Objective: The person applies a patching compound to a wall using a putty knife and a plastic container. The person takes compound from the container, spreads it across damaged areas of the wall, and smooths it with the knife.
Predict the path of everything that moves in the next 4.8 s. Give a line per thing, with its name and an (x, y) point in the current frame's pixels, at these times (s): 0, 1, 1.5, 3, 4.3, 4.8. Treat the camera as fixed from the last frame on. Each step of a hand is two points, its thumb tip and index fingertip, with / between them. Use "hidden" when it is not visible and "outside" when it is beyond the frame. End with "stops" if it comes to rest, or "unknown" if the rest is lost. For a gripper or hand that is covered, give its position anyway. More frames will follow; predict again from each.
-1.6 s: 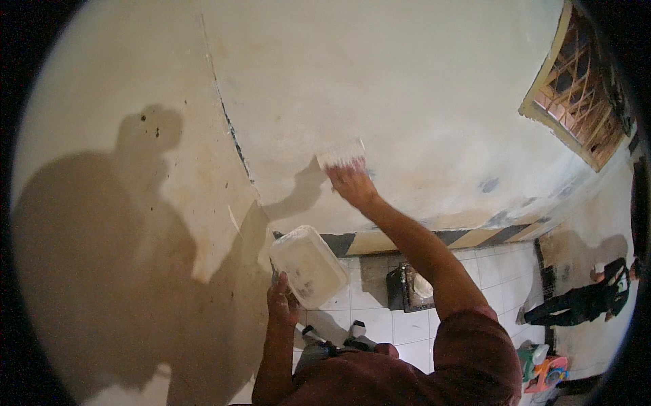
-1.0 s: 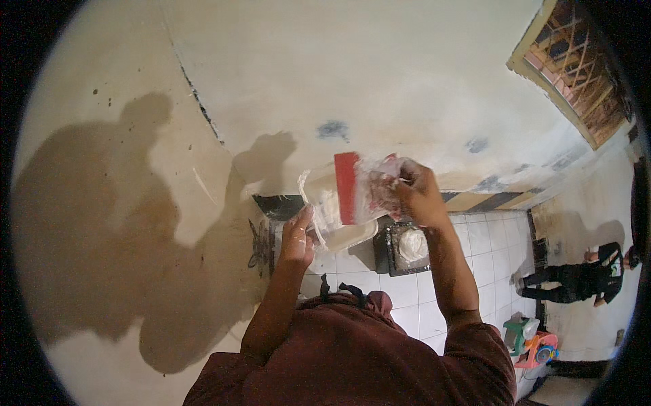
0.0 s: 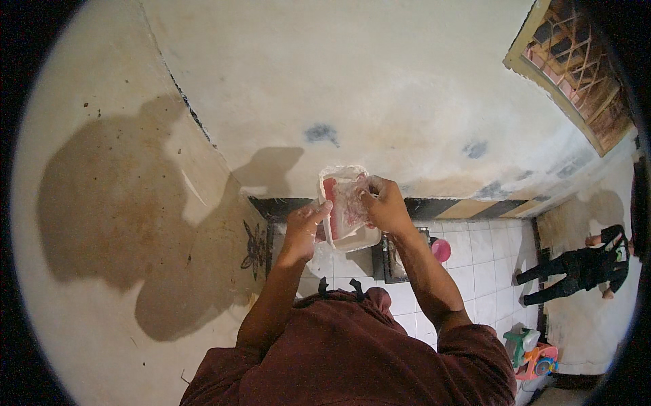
red plastic putty knife: (346, 202) (332, 185) (290, 150) outside (224, 54) outside
translucent plastic container of compound: (349, 209) (284, 207) (263, 218) (240, 229) (235, 231) (237, 234)
left hand: (328, 204)/(332, 204) (261, 217)/(268, 208) (239, 229)/(245, 220) (216, 244)/(227, 234) (210, 245)/(220, 235) (211, 246)/(222, 236)
right hand: (360, 191)/(358, 193) (351, 202)/(348, 194) (302, 166)/(301, 158) (198, 2)/outside (243, 73)/(233, 68) (166, 6)/outside

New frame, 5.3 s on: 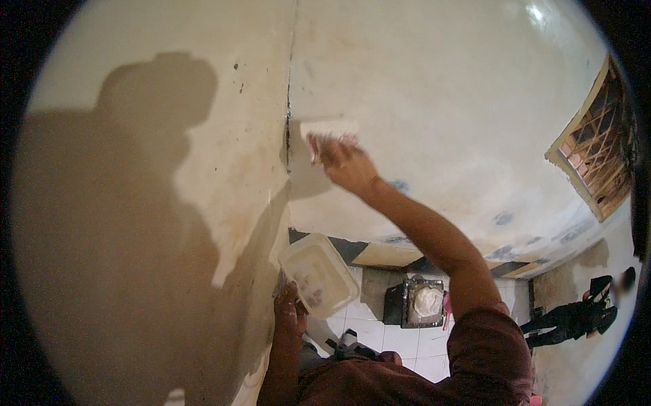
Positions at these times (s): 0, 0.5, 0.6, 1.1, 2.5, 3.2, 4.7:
red plastic putty knife: (330, 137) (343, 117) (336, 154) (332, 44) (361, 113) (315, 119) (324, 185)
translucent plastic container of compound: (319, 275) (317, 276) (318, 277) (312, 275) (317, 275) (309, 284) (305, 285)
left hand: (291, 284)/(297, 274) (289, 285)/(296, 277) (290, 285)/(295, 277) (287, 284)/(293, 275) (294, 284)/(299, 275) (281, 293)/(291, 286) (286, 295)/(288, 287)
right hand: (326, 158)/(320, 136) (332, 136)/(328, 117) (323, 173)/(318, 155) (312, 69)/(308, 53) (371, 132)/(359, 124) (310, 141)/(299, 123) (317, 202)/(311, 184)

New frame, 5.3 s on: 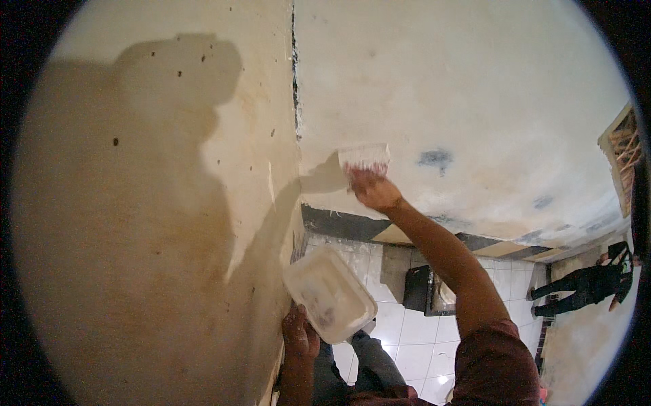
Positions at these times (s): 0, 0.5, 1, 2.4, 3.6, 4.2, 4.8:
red plastic putty knife: (364, 160) (360, 102) (460, 213) (425, 245) (414, 248) (416, 249) (431, 223)
translucent plastic container of compound: (330, 293) (333, 289) (364, 265) (415, 248) (409, 250) (409, 251) (400, 259)
left hand: (301, 306)/(306, 292) (305, 302)/(311, 290) (335, 276)/(339, 270) (397, 248)/(391, 239) (391, 250)/(388, 241) (388, 251)/(385, 240) (375, 255)/(375, 245)
right hand: (356, 188)/(350, 169) (382, 133)/(363, 118) (479, 237)/(476, 225) (440, 240)/(436, 242) (433, 245)/(426, 246) (434, 250)/(429, 249) (450, 231)/(446, 225)

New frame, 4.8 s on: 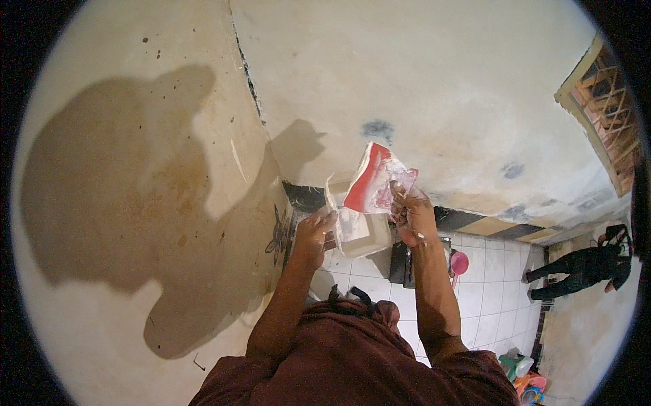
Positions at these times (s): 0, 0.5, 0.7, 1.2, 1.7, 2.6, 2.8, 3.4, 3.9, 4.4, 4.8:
red plastic putty knife: (378, 183) (388, 188) (379, 198) (335, 214) (331, 206) (353, 200) (365, 207) (375, 188) (392, 195) (376, 208) (353, 213)
translucent plastic container of compound: (358, 218) (320, 230) (317, 247) (328, 286) (330, 292) (329, 297) stops
left hand: (333, 214)/(336, 207) (297, 234)/(302, 230) (298, 257)/(299, 250) (316, 297)/(310, 287) (320, 306)/(311, 298) (318, 310)/(309, 301) (326, 303)/(317, 295) stops
right hand: (396, 188)/(393, 184) (399, 199)/(397, 192) (388, 207)/(385, 201) (342, 222)/(339, 221) (328, 217)/(328, 214) (357, 207)/(355, 205) (367, 209)/(367, 209) (380, 195)/(379, 197) (394, 205)/(393, 203) (378, 210)/(377, 210) (356, 219)/(352, 218)

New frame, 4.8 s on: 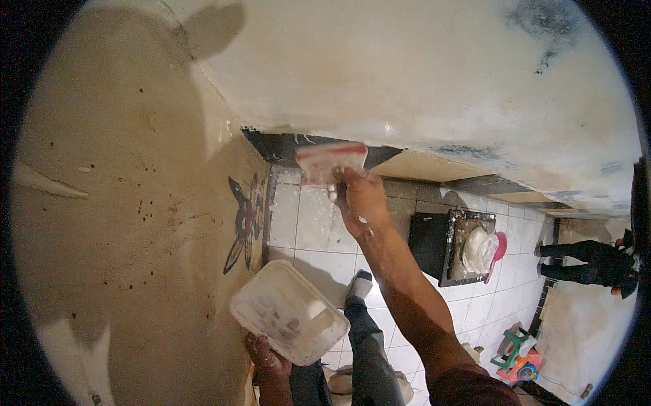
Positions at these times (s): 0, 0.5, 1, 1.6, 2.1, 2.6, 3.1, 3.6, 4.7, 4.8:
red plastic putty knife: (331, 163) (361, 151) (426, 149) (398, 166) (367, 162) (406, 151) (268, 129) (279, 112) (420, 136) (454, 152)
translucent plastic container of compound: (289, 312) (285, 315) (292, 316) (304, 314) (299, 298) (290, 300) (284, 303) stops
left hand: (265, 337)/(260, 310) (255, 340)/(256, 313) (273, 347)/(258, 320) (281, 340)/(274, 313) (282, 319)/(276, 300) (276, 321)/(265, 307) (263, 326)/(260, 308) (267, 330)/(266, 310) (262, 327)/(263, 308) (259, 325)/(262, 307)
right hand: (337, 175)/(330, 174) (368, 157)/(358, 155) (437, 157)/(431, 157) (417, 167)/(411, 171) (388, 161)/(385, 166) (418, 174)/(410, 171) (283, 178)/(269, 167) (300, 143)/(301, 141) (418, 165)/(403, 144) (450, 185)/(436, 165)

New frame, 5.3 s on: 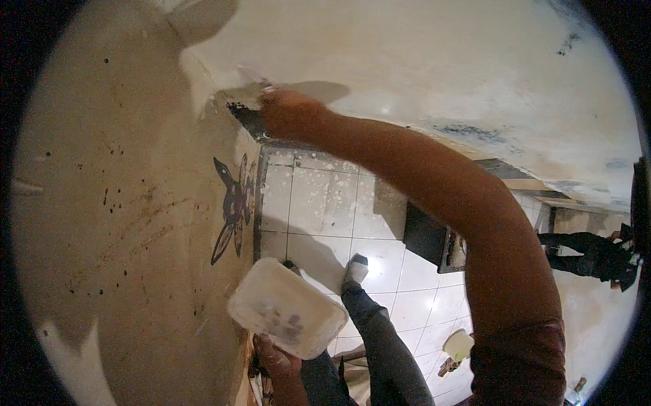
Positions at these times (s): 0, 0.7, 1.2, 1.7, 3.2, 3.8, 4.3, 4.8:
red plastic putty knife: (254, 86) (218, 90) (420, 128) (348, 63) (378, 52) (517, 259) (617, 284) hidden
translucent plastic container of compound: (287, 309) (295, 303) (291, 303) (282, 309) (287, 303) (338, 286) (496, 290) (571, 312)
left hand: (266, 334)/(261, 308) (270, 330)/(270, 304) (265, 329)/(269, 307) (261, 336)/(260, 310) (265, 331)/(265, 307) (299, 320)/(297, 284) (456, 340)/(438, 308) (554, 359)/(542, 299)
right hand: (284, 128)/(288, 121) (261, 137)/(260, 125) (420, 171)/(405, 145) (372, 99)/(338, 78) (391, 102)/(375, 79) (537, 288)/(528, 262) unknown

